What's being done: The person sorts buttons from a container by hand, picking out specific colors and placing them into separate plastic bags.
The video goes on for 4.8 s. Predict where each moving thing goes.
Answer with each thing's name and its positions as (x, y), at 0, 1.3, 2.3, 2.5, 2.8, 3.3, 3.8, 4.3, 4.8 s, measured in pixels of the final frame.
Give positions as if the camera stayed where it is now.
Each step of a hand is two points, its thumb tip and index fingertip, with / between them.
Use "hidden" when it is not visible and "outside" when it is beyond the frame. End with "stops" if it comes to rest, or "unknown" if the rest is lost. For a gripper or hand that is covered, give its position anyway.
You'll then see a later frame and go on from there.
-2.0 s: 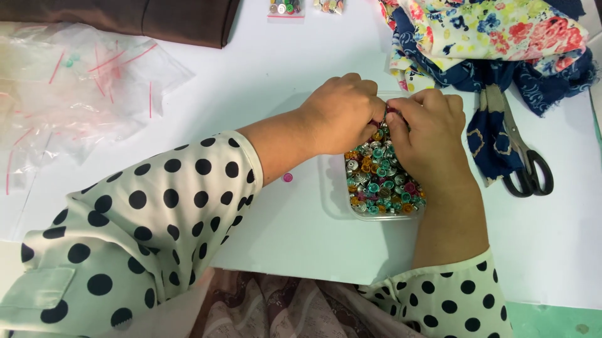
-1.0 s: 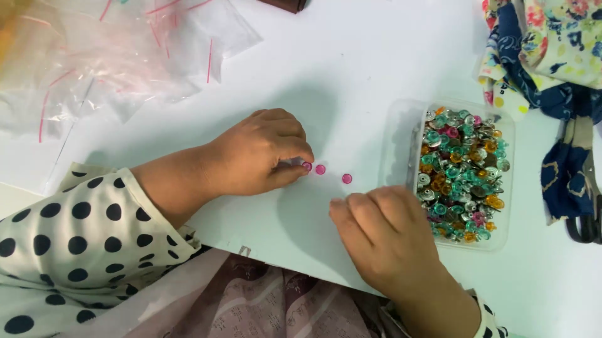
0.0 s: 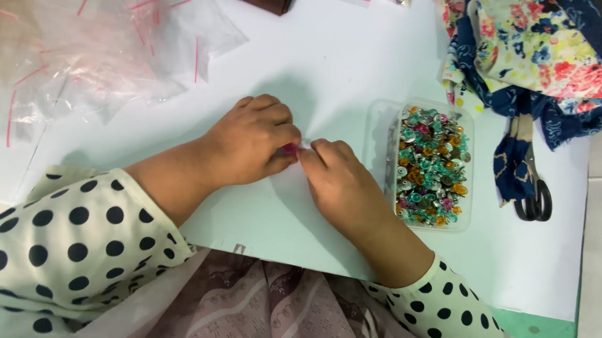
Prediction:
round pink button: (291, 148) hidden (305, 154) stops
round pink button: hidden hidden hidden hidden hidden (350, 176) (287, 136) (283, 155) (281, 155)
round pink button: hidden hidden hidden hidden hidden hidden (304, 124) (297, 137) hidden
left hand: (292, 160)/(291, 141) (423, 188)/(417, 179) (426, 191)/(434, 197) (431, 187)/(437, 193) (444, 188)/(445, 194) (343, 176)/(348, 170) (281, 140)/(278, 135) (276, 157)/(276, 148) (279, 163)/(280, 143)
right hand: (313, 161)/(302, 155) (451, 184)/(455, 190) (479, 175)/(468, 169) (480, 175)/(467, 170) (477, 175)/(464, 164) (464, 164)/(466, 163) (307, 128)/(302, 118) (306, 146)/(293, 132) (299, 163)/(297, 132)

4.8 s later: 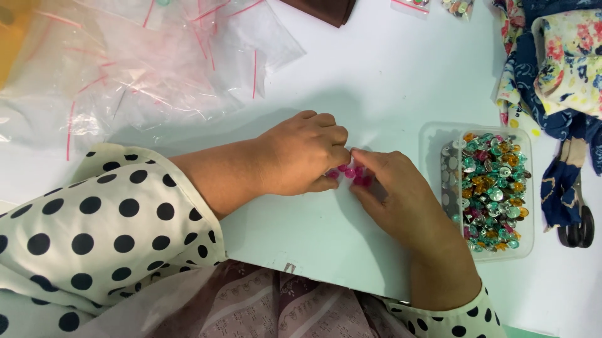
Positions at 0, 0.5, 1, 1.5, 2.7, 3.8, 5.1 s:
clear plastic box of mixed buttons: (487, 192) (487, 192) (497, 196) (507, 196) (488, 190) stops
round pink button: (333, 174) (339, 175) (345, 176) (345, 176) hidden hidden hidden
round pink button: hidden hidden (491, 153) (491, 153) (506, 157) (357, 174) hidden
left hand: (331, 182)/(334, 162) (370, 184)/(376, 171) (507, 268)/(506, 264) (507, 240)/(496, 245) (496, 155)/(497, 152) (327, 171)/(324, 189) (508, 217)/(493, 216)
right hand: (353, 184)/(354, 154) (470, 202)/(476, 185) (496, 221)/(516, 185) (511, 204)/(514, 200) (504, 205)/(505, 197) (356, 184)/(356, 181) (514, 214)/(506, 220)

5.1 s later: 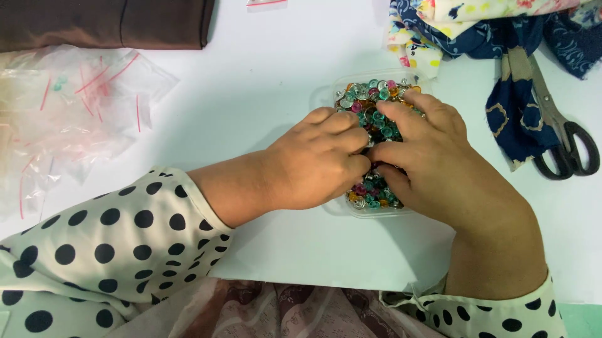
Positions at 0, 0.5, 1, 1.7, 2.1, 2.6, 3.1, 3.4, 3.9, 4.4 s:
round pink button: hidden hidden hidden (337, 179) (181, 198) (207, 183) (213, 188) (210, 188) hidden hidden
round pink button: hidden hidden hidden (391, 136) (287, 193) (211, 167) (215, 172) hidden hidden hidden
left hand: (364, 164)/(350, 168) (362, 150)/(357, 156) (350, 173)/(360, 189) (330, 171)/(327, 172) (176, 196)/(178, 197) (206, 164)/(207, 166) (215, 192)/(208, 176) (222, 210)/(212, 160) (227, 194)/(216, 163) (220, 201)/(217, 165)
right hand: (388, 159)/(382, 169) (393, 162)/(384, 164) (396, 156)/(397, 158) (393, 133)/(395, 133) (289, 193)/(291, 190) (213, 170)/(208, 160) (221, 182)/(214, 173) (219, 208)/(215, 159) (223, 188)/(219, 166) (230, 189)/(226, 164)

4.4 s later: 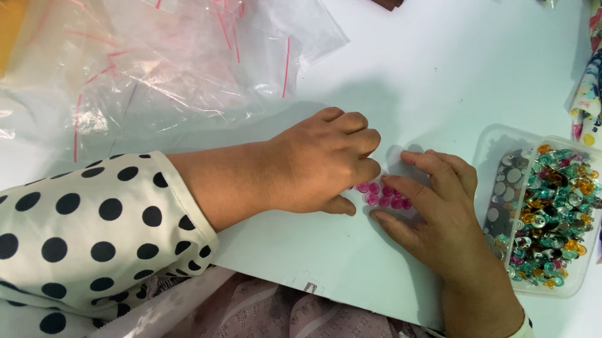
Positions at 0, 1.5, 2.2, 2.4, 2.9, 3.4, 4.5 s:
left hand: (348, 212)/(364, 172) (340, 198)/(347, 179) (341, 202)/(371, 173) (342, 208)/(359, 178) (341, 205)/(349, 177) (340, 206)/(351, 175) (355, 220)/(377, 176)
right hand: (374, 208)/(387, 181) (384, 210)/(394, 187) (388, 201)/(391, 185) (385, 201)/(390, 185) (391, 204)/(402, 183) (404, 207)/(407, 186) (403, 213)/(410, 192)

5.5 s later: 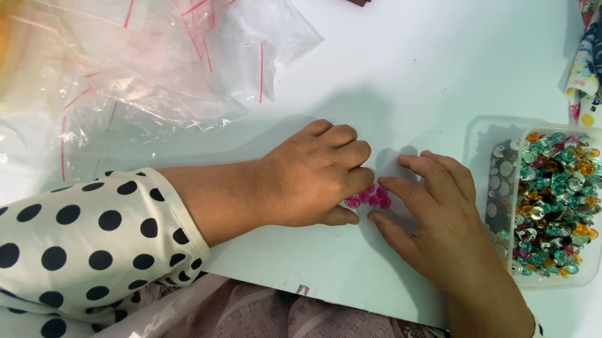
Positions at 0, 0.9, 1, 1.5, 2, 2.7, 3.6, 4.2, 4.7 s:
small clear zip bag with red seal: (241, 72) (241, 72) (241, 72) (241, 72) (241, 72) (241, 72) (343, 173) (394, 124) (409, 158)
left hand: (351, 220)/(361, 177) (353, 202)/(356, 172) (347, 208)/(355, 163) (328, 201)/(338, 170) (312, 298)/(330, 270) (205, 303)/(194, 269) (266, 172)/(320, 164) (405, 100)/(404, 103) (408, 142)/(401, 154)
right hand: (376, 212)/(386, 182) (371, 207)/(381, 181) (370, 208)/(380, 180) (358, 214)/(373, 181) (330, 261)/(353, 216) (261, 161)/(250, 133) (400, 171)/(375, 177) (463, 149)/(475, 132) (425, 164)/(437, 154)

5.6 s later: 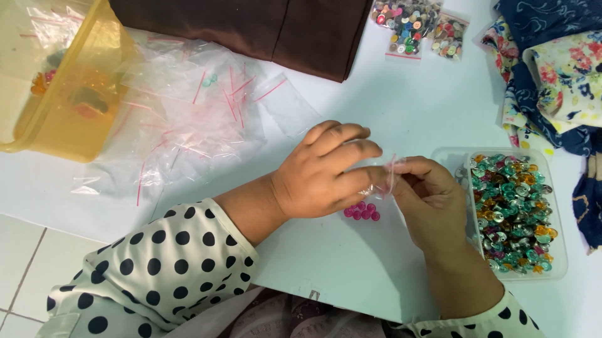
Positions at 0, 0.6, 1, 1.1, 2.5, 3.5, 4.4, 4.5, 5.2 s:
small clear zip bag with red seal: (381, 178) (383, 158) (376, 176) (374, 181) (359, 162) (354, 170) (351, 143) (350, 145) (354, 184)
left hand: (384, 185)/(378, 173) (356, 144)/(358, 128) (381, 199)/(394, 153) (374, 188)/(396, 155) (367, 178)/(370, 140) (367, 193)/(376, 149) (366, 164)/(362, 116) (365, 167)/(363, 118) (369, 209)/(379, 159)
right hand: (389, 180)/(394, 175) (422, 167)/(420, 162) (392, 167)/(393, 164) (389, 169)/(392, 166) (385, 191)/(382, 185) (388, 195)/(383, 193) (450, 194)/(442, 184) (449, 207)/(443, 195) (445, 264)/(433, 256)

